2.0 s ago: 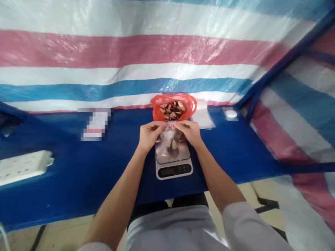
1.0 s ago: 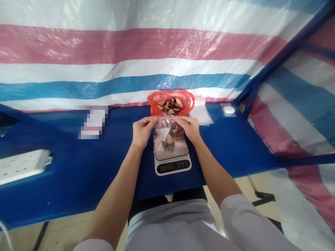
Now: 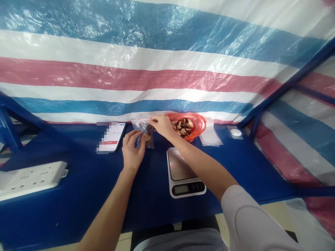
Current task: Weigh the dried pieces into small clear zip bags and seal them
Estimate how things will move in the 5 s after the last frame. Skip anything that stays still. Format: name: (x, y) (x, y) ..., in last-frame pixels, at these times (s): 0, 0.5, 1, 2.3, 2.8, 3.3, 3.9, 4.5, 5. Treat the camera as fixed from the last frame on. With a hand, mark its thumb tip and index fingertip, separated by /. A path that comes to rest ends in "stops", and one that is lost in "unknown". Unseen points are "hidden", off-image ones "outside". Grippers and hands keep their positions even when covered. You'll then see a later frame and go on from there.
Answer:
left hand: (143, 137)/(143, 133) (150, 144)/(152, 136) (147, 142)/(149, 135) (155, 142)/(155, 136) (161, 143)/(159, 136) (161, 145)/(160, 139) (161, 145)/(161, 139) (162, 145)/(163, 137) (163, 142)/(163, 135)
right hand: (149, 120)/(149, 124) (152, 123)/(150, 118) (149, 131)/(146, 130) (203, 141)/(198, 136) (203, 145)/(200, 138) (202, 146)/(200, 139) (202, 146)/(200, 139) (204, 144)/(202, 137) (202, 143)/(200, 137)

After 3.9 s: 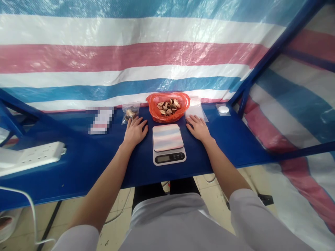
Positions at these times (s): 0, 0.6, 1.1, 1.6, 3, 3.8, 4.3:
small clear zip bag: hidden hidden hidden hidden (197, 109) (180, 108) (166, 112)
left hand: (147, 126)/(148, 121) (147, 125)/(148, 118) (150, 123)/(150, 118) (150, 124)/(149, 118) (148, 113)/(151, 111) (170, 110)/(171, 112) (161, 106)/(157, 104)
right hand: (187, 125)/(186, 119) (189, 123)/(188, 116) (187, 122)/(186, 117) (189, 120)/(187, 118) (206, 100)/(202, 101) (189, 99)/(183, 103) (183, 112)/(178, 115)

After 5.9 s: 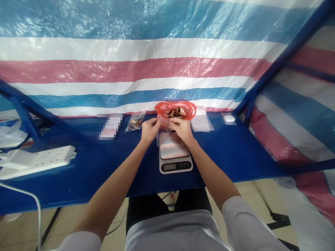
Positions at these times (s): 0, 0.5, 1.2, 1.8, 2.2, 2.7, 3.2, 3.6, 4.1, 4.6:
left hand: (162, 119)/(162, 126) (164, 118)/(164, 126) (168, 126)/(166, 130) (163, 128)/(160, 130) (166, 126)/(164, 130) (168, 131)/(163, 117) (174, 137)/(162, 114) (172, 133)/(166, 117) (169, 134)/(165, 116) (173, 136)/(165, 115)
right hand: (169, 122)/(167, 121) (168, 126)/(164, 126) (169, 127)/(167, 128) (174, 124)/(172, 125) (171, 127)/(169, 127) (172, 125)/(171, 126) (170, 126)/(168, 126) (174, 123)/(173, 120) (165, 130)/(166, 134) (165, 124)/(164, 126)

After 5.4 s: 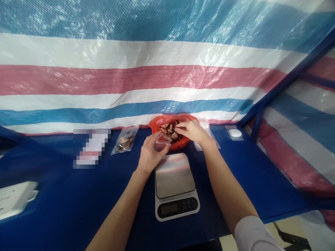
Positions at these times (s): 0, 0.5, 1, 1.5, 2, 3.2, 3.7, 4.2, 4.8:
small clear zip bag: (162, 142) (158, 144) (158, 145) (159, 145) (161, 145) (160, 150) (160, 149) (159, 148) (159, 145)
handful of dried slices: hidden hidden hidden (169, 133) (171, 133) (162, 147) hidden hidden hidden
left hand: (168, 145)/(163, 133) (164, 146)/(159, 135) (165, 147)/(159, 135) (166, 147)/(160, 135) (168, 149)/(161, 135) (173, 154)/(163, 135) (172, 154)/(163, 135) (169, 152)/(162, 134) (167, 147)/(161, 134)
right hand: (175, 130)/(173, 130) (168, 138)/(169, 137) (166, 136)/(168, 137) (169, 133)/(167, 132) (174, 132)/(170, 127) (161, 148)/(162, 152) (163, 148)/(158, 149) (169, 143)/(168, 147) (175, 134)/(172, 135)

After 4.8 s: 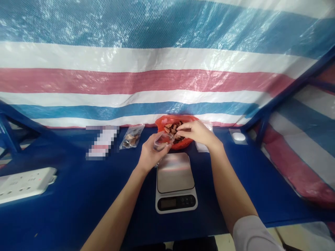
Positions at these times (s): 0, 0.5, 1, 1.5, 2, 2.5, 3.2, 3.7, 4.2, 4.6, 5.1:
small clear zip bag: (163, 143) (164, 142) (164, 144) (164, 144) (163, 145) (163, 144) (163, 146) (161, 146) (159, 147) (159, 151) (161, 152)
handful of dried slices: hidden hidden hidden hidden hidden (176, 133) (168, 140) (163, 144) hidden hidden hidden
left hand: (170, 145)/(166, 133) (171, 146)/(167, 133) (169, 148)/(165, 134) (169, 148)/(165, 134) (169, 148)/(165, 136) (168, 147)/(164, 135) (170, 149)/(165, 134) (170, 151)/(165, 133) (169, 149)/(161, 130) (156, 139)/(159, 135) (157, 139)/(158, 142)
right hand: (178, 133)/(175, 134) (182, 133)/(179, 133) (176, 137)/(174, 136) (177, 134)/(178, 135) (175, 135)/(175, 135) (176, 133)/(174, 131) (168, 140)/(163, 138) (164, 145)/(162, 148) (164, 146)/(161, 148) (166, 138)/(161, 139) (165, 143)/(164, 145)

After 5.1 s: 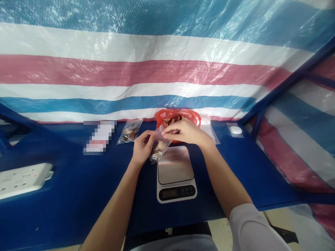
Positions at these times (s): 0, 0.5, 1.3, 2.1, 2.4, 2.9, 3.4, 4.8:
small clear zip bag: (160, 146) (166, 137) (176, 152) stops
left hand: (156, 133)/(157, 136) (170, 146)/(163, 125) (170, 158)/(171, 142) (165, 159)/(166, 146) (150, 155)/(151, 144) (153, 156)/(152, 144) stops
right hand: (164, 136)/(164, 138) (168, 131)/(168, 136) (190, 145)/(187, 145) (201, 149)/(196, 148) (201, 146)/(200, 141) (197, 150)/(197, 141) stops

